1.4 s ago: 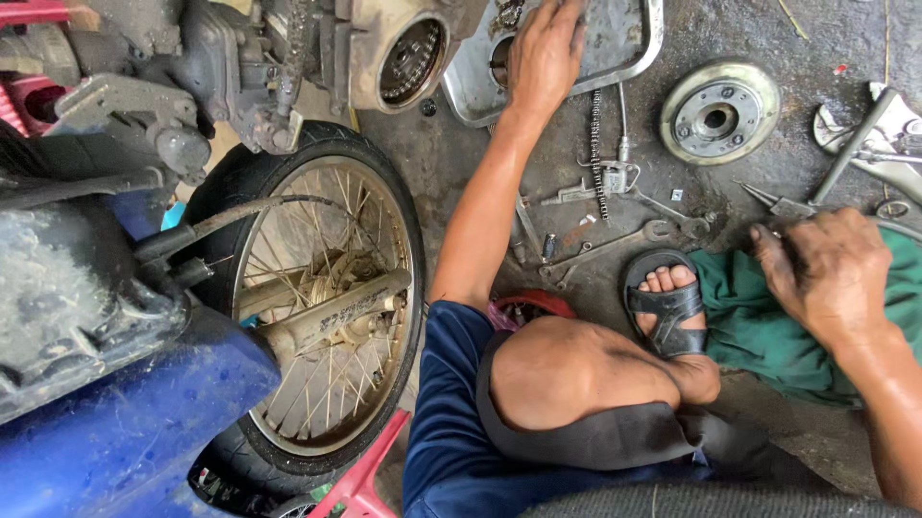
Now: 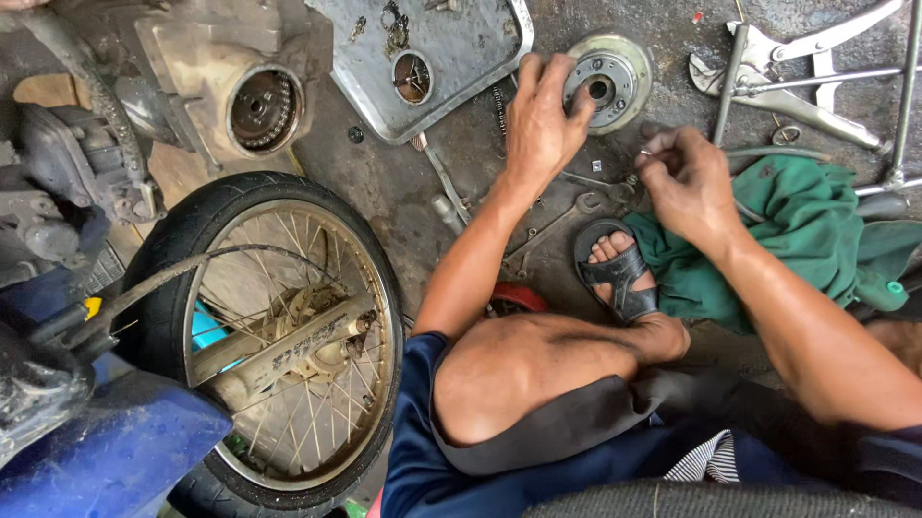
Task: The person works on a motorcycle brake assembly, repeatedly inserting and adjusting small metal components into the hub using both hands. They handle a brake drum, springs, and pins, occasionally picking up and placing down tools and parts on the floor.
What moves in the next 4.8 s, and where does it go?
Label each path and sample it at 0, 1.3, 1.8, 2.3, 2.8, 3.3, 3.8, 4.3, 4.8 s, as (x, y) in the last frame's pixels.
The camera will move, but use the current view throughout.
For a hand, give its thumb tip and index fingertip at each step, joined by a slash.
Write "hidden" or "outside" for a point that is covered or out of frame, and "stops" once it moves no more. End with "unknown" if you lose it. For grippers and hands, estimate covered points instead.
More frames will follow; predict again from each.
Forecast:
round metal flywheel hub: (604, 85) (579, 85) stops
small metal spring pin: (645, 152) (597, 165) (606, 162) (606, 160) (598, 136) hidden hidden hidden hidden
left hand: (584, 86)/(574, 67) (585, 158)/(595, 151) (594, 162)/(589, 170) (593, 166)/(585, 177) (577, 153)/(583, 148) (537, 166)/(547, 159) (536, 170)/(544, 164) (540, 171)/(546, 164) (546, 172)/(551, 167)
right hand: (644, 161)/(650, 158) (602, 178)/(607, 166) (614, 165)/(630, 162) (608, 179)/(631, 172) (599, 139)/(620, 142) (573, 105)/(590, 93) (565, 97)/(575, 79) (561, 96)/(583, 94) (568, 108)/(583, 92)

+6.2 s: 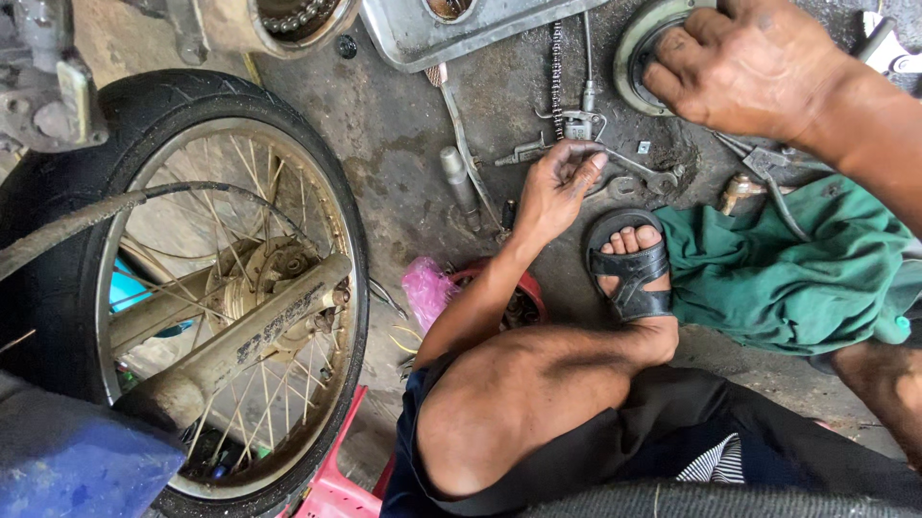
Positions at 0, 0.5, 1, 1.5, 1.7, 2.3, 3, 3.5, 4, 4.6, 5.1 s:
round metal flywheel hub: (663, 58) (666, 57) (665, 57) (675, 58) (679, 57) (690, 50) (690, 49) (689, 47) (688, 48) (688, 52) (681, 59)
left hand: (601, 162)/(602, 154) (610, 163)/(610, 155) (612, 162)/(610, 154) (655, 82)/(655, 55) (659, 80)/(662, 50) (670, 85)/(688, 52) (674, 88)/(681, 56) (663, 90)/(691, 50) (665, 97)/(680, 55) (667, 108)/(677, 50) (608, 63)/(596, 35)
right hand: (675, 56)/(684, 75) (688, 56)/(690, 60) (678, 55)/(685, 69) (677, 54)/(710, 45) (697, 64)/(727, 30) (700, 64)/(747, 18) (709, 60)/(740, 22) (712, 58)/(744, 21) (705, 57)/(742, 20) (731, 59)/(748, 34) (762, 92)/(781, 82)

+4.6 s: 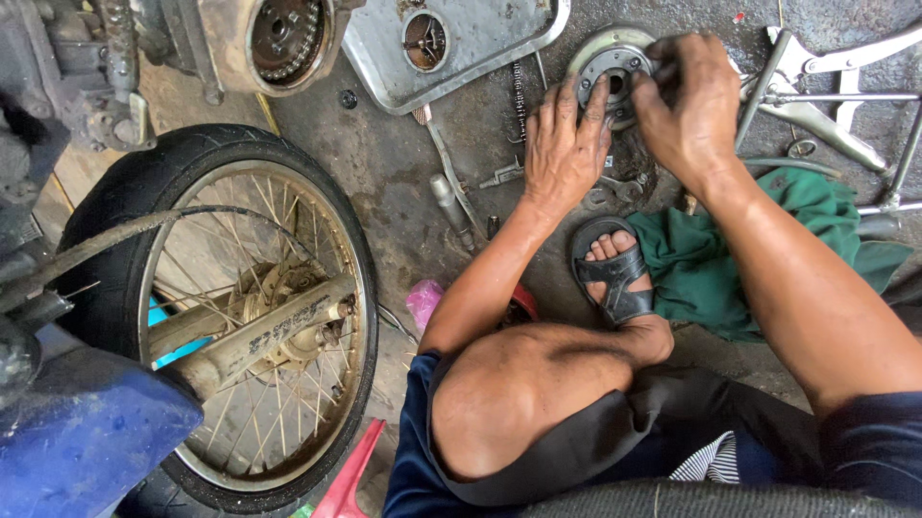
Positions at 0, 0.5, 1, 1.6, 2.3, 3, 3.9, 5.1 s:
left hand: (609, 125)/(602, 77) (545, 92)/(535, 71) outside outside outside outside (501, 12)/(499, 1) (568, 148)/(576, 145)
right hand: (644, 79)/(653, 58) (681, 104)/(694, 94) (713, 159)/(728, 148) (704, 172)/(717, 155) (666, 201)/(688, 195) (667, 202)/(689, 196) (625, 83)/(635, 79) (620, 174)/(623, 162)

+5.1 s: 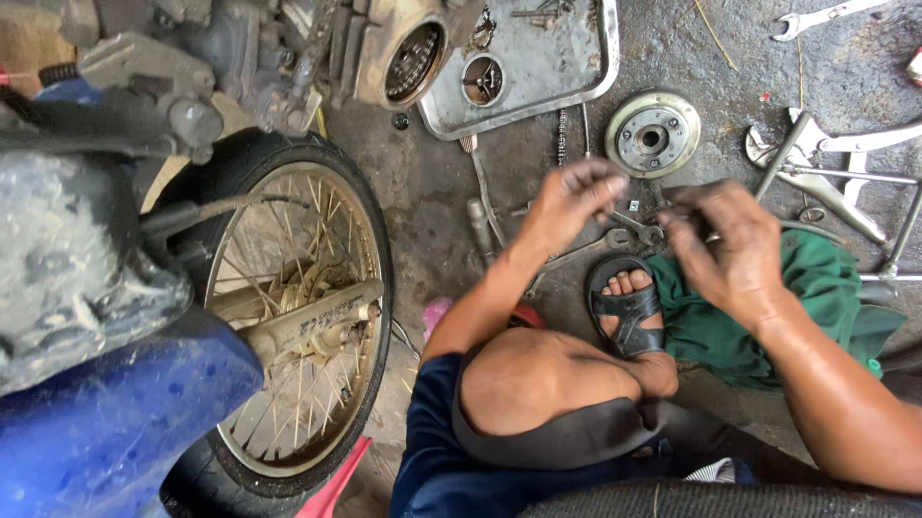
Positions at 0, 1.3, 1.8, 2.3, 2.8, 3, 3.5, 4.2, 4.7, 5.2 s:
small metal spring pin: hidden (784, 345) (734, 327) (663, 295) (659, 224) (657, 212) (653, 191) hidden hidden (641, 202)
left hand: (618, 186)/(625, 185) (756, 381)/(752, 343) (721, 351)/(721, 314) (650, 298)/(646, 264) (647, 225)/(646, 217) (646, 207)/(643, 203) (637, 191)/(635, 186) (650, 230)/(648, 225) (625, 215)/(630, 209) (631, 211)/(630, 203)
right hand: (666, 215)/(670, 205) (797, 339)/(799, 339) (744, 335)/(762, 328) (675, 300)/(698, 279) (667, 237)/(674, 233) (665, 226)/(670, 214) (667, 199)/(671, 182) (673, 236)/(677, 222) (669, 186)/(685, 186) (651, 213)/(654, 213)

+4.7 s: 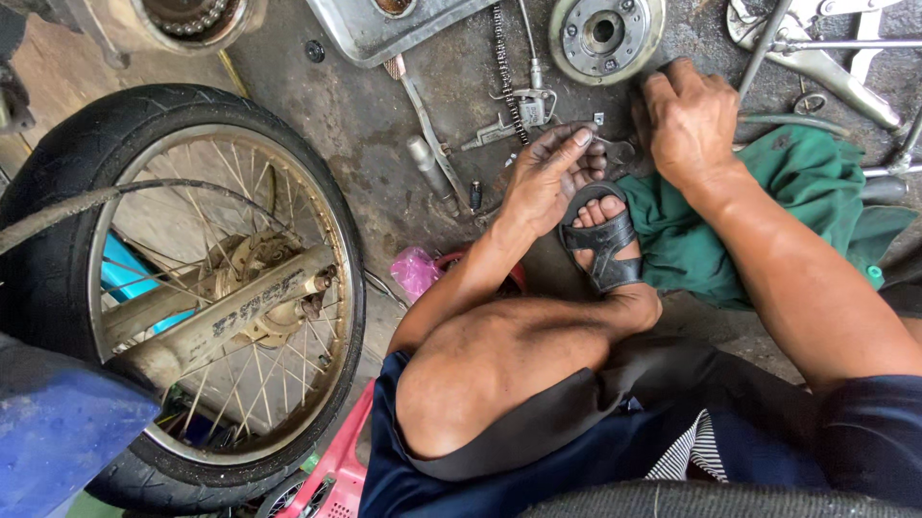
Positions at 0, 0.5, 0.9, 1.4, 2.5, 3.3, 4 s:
small metal spring pin: hidden (599, 124) (603, 118) (606, 124) (610, 128) (594, 79) (600, 96)
left hand: (584, 140)/(590, 131) (590, 135)/(590, 124) (596, 129)/(591, 118) (601, 131)/(592, 119) (599, 119)/(601, 112) (586, 86)/(594, 79) (595, 100)/(598, 99)
right hand: (637, 95)/(655, 92) (608, 138)/(612, 137) (614, 122)/(622, 128) (614, 125)/(624, 129) (612, 137)/(617, 127) (598, 94)/(601, 75) (597, 109)/(611, 93)

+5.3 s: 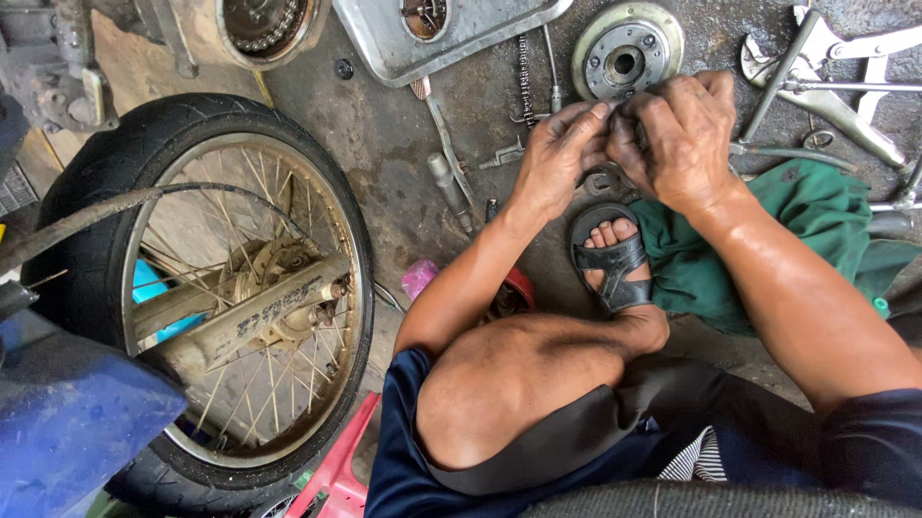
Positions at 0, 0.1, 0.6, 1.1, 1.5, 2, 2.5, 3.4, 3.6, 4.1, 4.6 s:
left hand: (602, 113)/(615, 106) (600, 111)/(613, 103) (585, 101)/(595, 85) (572, 106)/(580, 93) (568, 106)/(577, 94) (572, 113)/(579, 101) (570, 112)/(577, 102) (604, 82)/(603, 57) stops
right hand: (620, 112)/(635, 107) (617, 108)/(634, 100) (625, 65)/(642, 53) (615, 59)/(634, 52) (612, 56)/(633, 51) (611, 59)/(630, 49) (611, 66)/(634, 53) (615, 59)/(631, 52) (613, 61)/(628, 49) (617, 70)/(632, 56) (623, 71)/(636, 58)

